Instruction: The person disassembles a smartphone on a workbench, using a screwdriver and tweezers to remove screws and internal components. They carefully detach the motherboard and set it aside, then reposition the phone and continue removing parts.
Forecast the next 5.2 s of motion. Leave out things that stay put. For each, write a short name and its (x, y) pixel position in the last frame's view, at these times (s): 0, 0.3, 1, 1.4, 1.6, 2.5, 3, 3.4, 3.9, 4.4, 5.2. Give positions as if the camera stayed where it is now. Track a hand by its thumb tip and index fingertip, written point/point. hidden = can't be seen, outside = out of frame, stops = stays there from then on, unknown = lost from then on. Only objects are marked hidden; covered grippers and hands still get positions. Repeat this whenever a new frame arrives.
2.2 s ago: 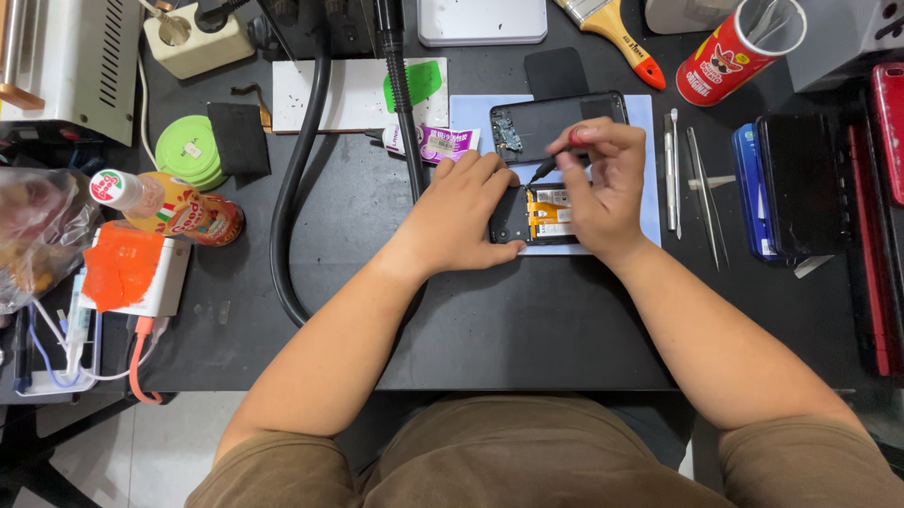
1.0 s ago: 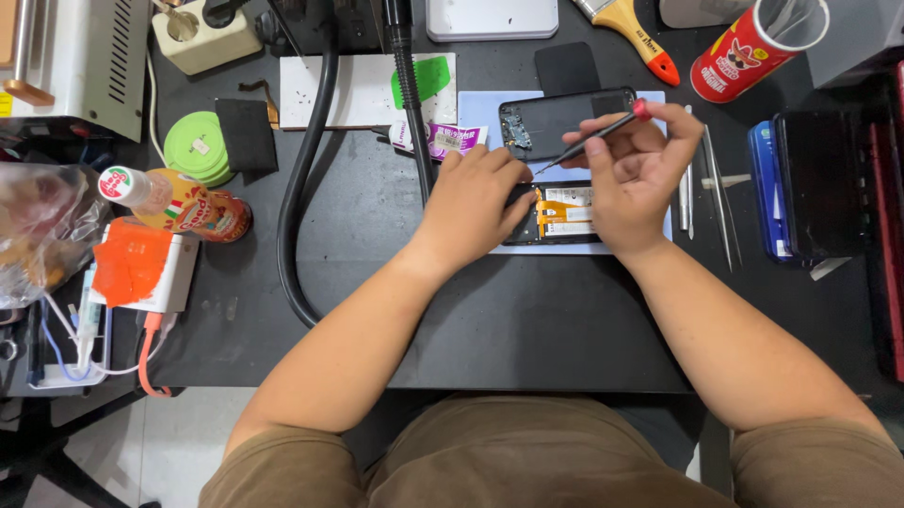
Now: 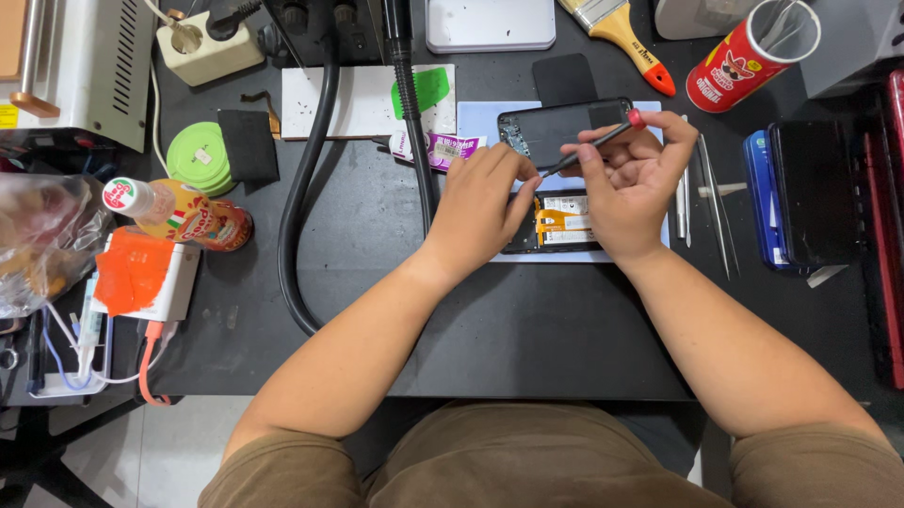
precision screwdriver with red cap: (589, 147) (586, 150) (584, 161) (576, 176) (574, 178) (562, 182) (553, 196) (554, 195) (553, 206) (555, 201) (547, 201)
left hand: (534, 186)/(530, 179) (536, 186)/(532, 180) (546, 235)/(533, 162) (539, 262)/(530, 181) stops
right hand: (583, 149)/(633, 124) (579, 152)/(630, 130) (576, 160)/(631, 137) (553, 183)/(603, 159) (549, 185)/(598, 161) (545, 201)/(582, 165) (536, 207)/(569, 196) (546, 202)/(556, 185) (556, 215)/(545, 181) (543, 219)/(550, 187) (544, 219)/(532, 182)

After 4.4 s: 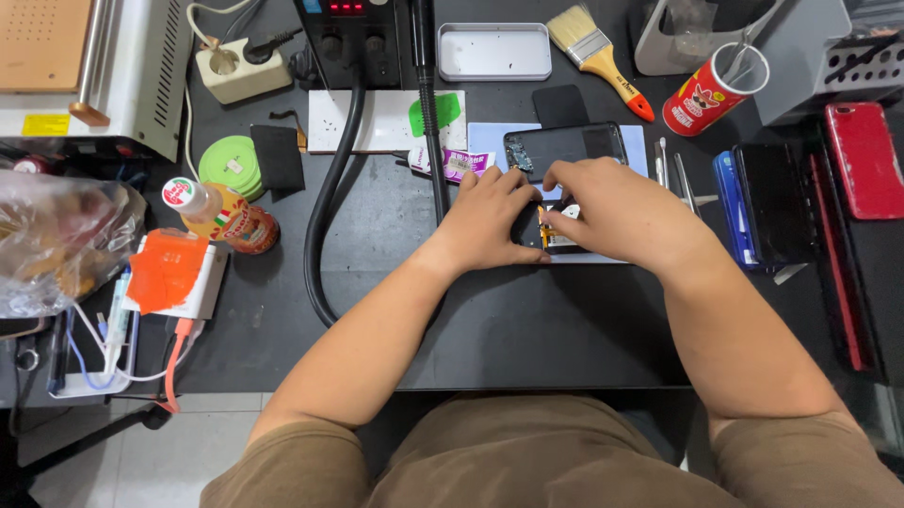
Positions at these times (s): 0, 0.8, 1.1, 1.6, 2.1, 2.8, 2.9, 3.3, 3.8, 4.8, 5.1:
precision screwdriver with red cap: (559, 203) (555, 200) (560, 204) (586, 197) (606, 181) (597, 178) (595, 179) (596, 180) (590, 184) (577, 182) (575, 183)
left hand: (542, 265)/(532, 197) (544, 264)/(537, 187) (541, 258)/(532, 199) (533, 232)/(531, 220) (531, 225)/(531, 217) (535, 227)/(536, 216) (535, 227)/(534, 215) (536, 226)/(536, 212) (532, 199)/(529, 183) (537, 188)/(532, 172) (537, 191)/(533, 170)
right hand: (550, 218)/(555, 192) (552, 216)/(542, 184) (554, 205)/(557, 192) (587, 202)/(589, 193) (606, 181)/(614, 177) (599, 177)/(606, 172) (596, 180)/(605, 174) (597, 179)/(603, 174) (586, 184)/(593, 181) stops

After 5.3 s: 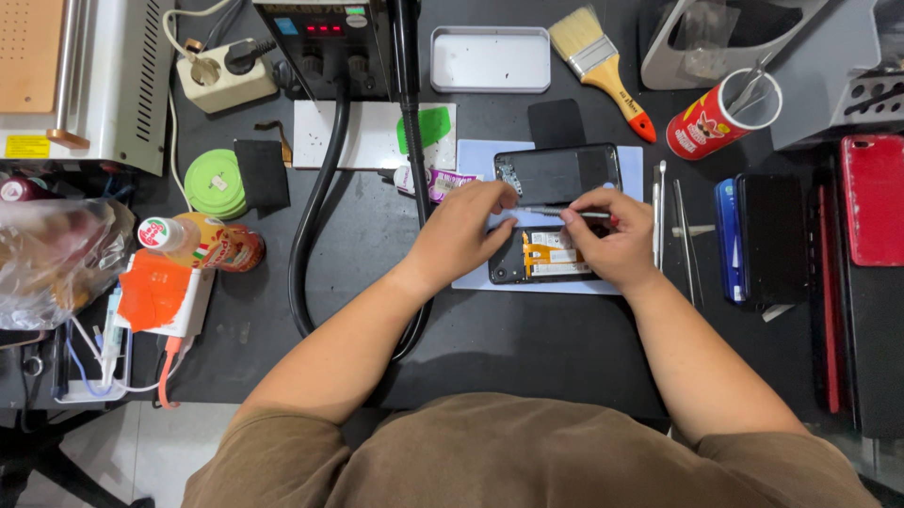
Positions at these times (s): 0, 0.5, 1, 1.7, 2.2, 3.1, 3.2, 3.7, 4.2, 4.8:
precision screwdriver with red cap: (561, 213) (567, 256) (566, 264) hidden hidden hidden hidden hidden hidden (537, 269)
left hand: (514, 224)/(511, 202) (504, 289)/(515, 226) (504, 281)/(513, 228) (504, 281)/(511, 228) (506, 285)/(512, 231) (506, 286)/(517, 235) (512, 288)/(514, 247) (512, 287)/(514, 261) (514, 289)/(524, 261) (517, 283)/(524, 270)
right hand: (564, 214)/(572, 209) (546, 261)/(567, 253) (544, 266)/(566, 261) (530, 280)/(555, 272) (535, 283)/(537, 267) (542, 285)/(526, 261) (537, 274)/(533, 257) (543, 282)/(526, 258) (535, 279)/(546, 260) (550, 282)/(545, 264)

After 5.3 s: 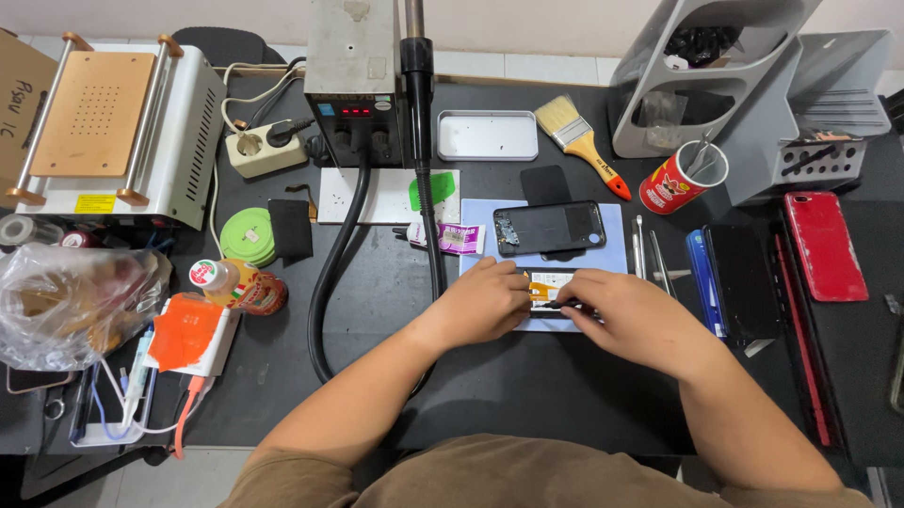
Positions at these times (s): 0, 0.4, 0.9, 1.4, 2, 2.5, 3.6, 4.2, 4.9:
precision screwdriver with red cap: (568, 302) (579, 298) (581, 299) (581, 296) (583, 297) (580, 289) (569, 256) (568, 252) (575, 250)
left hand: (523, 317)/(523, 307) (516, 307)/(518, 297) (515, 308)/(519, 302) (520, 307)/(519, 296) (524, 305)/(520, 299) (541, 295)/(536, 288) (528, 272)/(526, 261) (522, 269)/(518, 259) (522, 273)/(519, 264)
right hand: (572, 317)/(565, 302) (580, 310)/(580, 296) (583, 309)/(581, 295) (581, 307)/(582, 295) (580, 307)/(582, 296) (572, 302)/(572, 287) (564, 266)/(592, 226) (565, 262)/(604, 230) (570, 259)/(612, 232)

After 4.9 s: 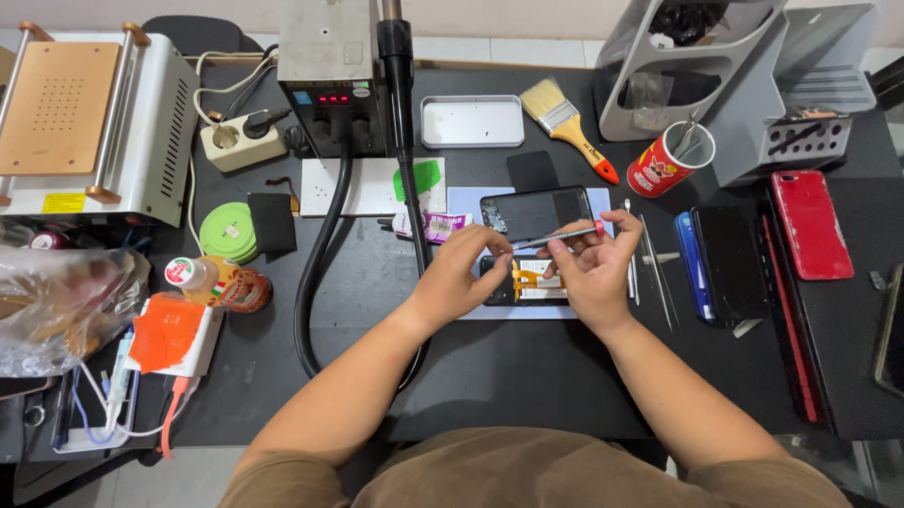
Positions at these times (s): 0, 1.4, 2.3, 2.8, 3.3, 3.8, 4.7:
precision screwdriver with red cap: (559, 236) (504, 241) (487, 239) (488, 243) (486, 252) (483, 260) (489, 255)
left hand: (507, 261)/(504, 252) (487, 322)/(467, 259) (485, 319)/(469, 254) (485, 319)/(469, 254) (487, 317)/(470, 252) (485, 319)/(469, 256) (487, 318)/(467, 259)
right hand: (554, 245)/(596, 216) (504, 245)/(520, 210) (491, 254)/(486, 226) (489, 250)/(496, 238) (485, 248)/(512, 243) (487, 256)/(489, 245) (495, 254)/(494, 237)

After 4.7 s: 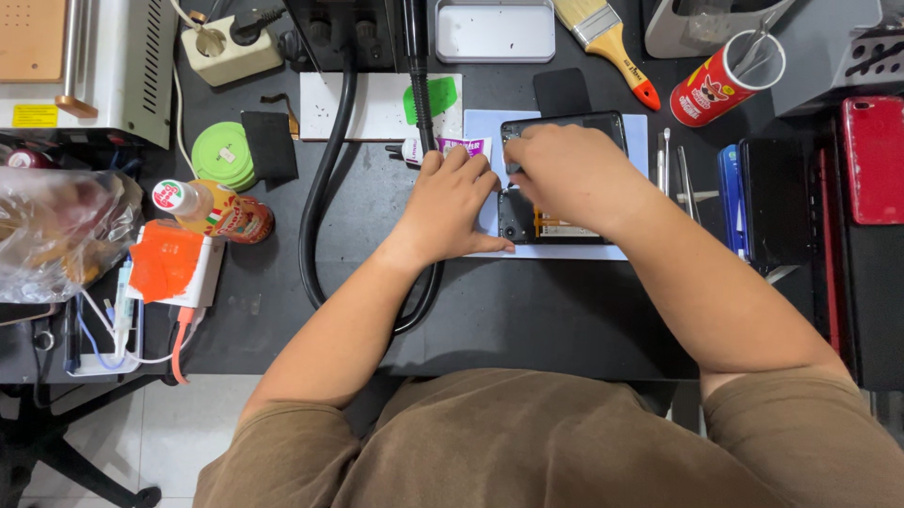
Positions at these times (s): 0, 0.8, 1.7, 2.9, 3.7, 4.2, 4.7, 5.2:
precision screwdriver with red cap: (513, 183) (514, 182) (556, 163) (558, 173) (548, 182) (560, 158) (540, 197) (532, 208)
left hand: (506, 254)/(487, 188) (513, 250)/(490, 189) (496, 196)/(489, 185) (484, 178)/(480, 173) (508, 209)/(500, 154) (510, 210)/(513, 175) (505, 258)/(501, 194) (506, 256)/(499, 195)
right hand: (519, 183)/(519, 162) (523, 180)/(516, 168) (560, 166)/(559, 158) (558, 171)/(563, 167) (552, 180)/(564, 172) (553, 171)/(594, 134) (531, 202)/(557, 166) (515, 216)/(539, 188)

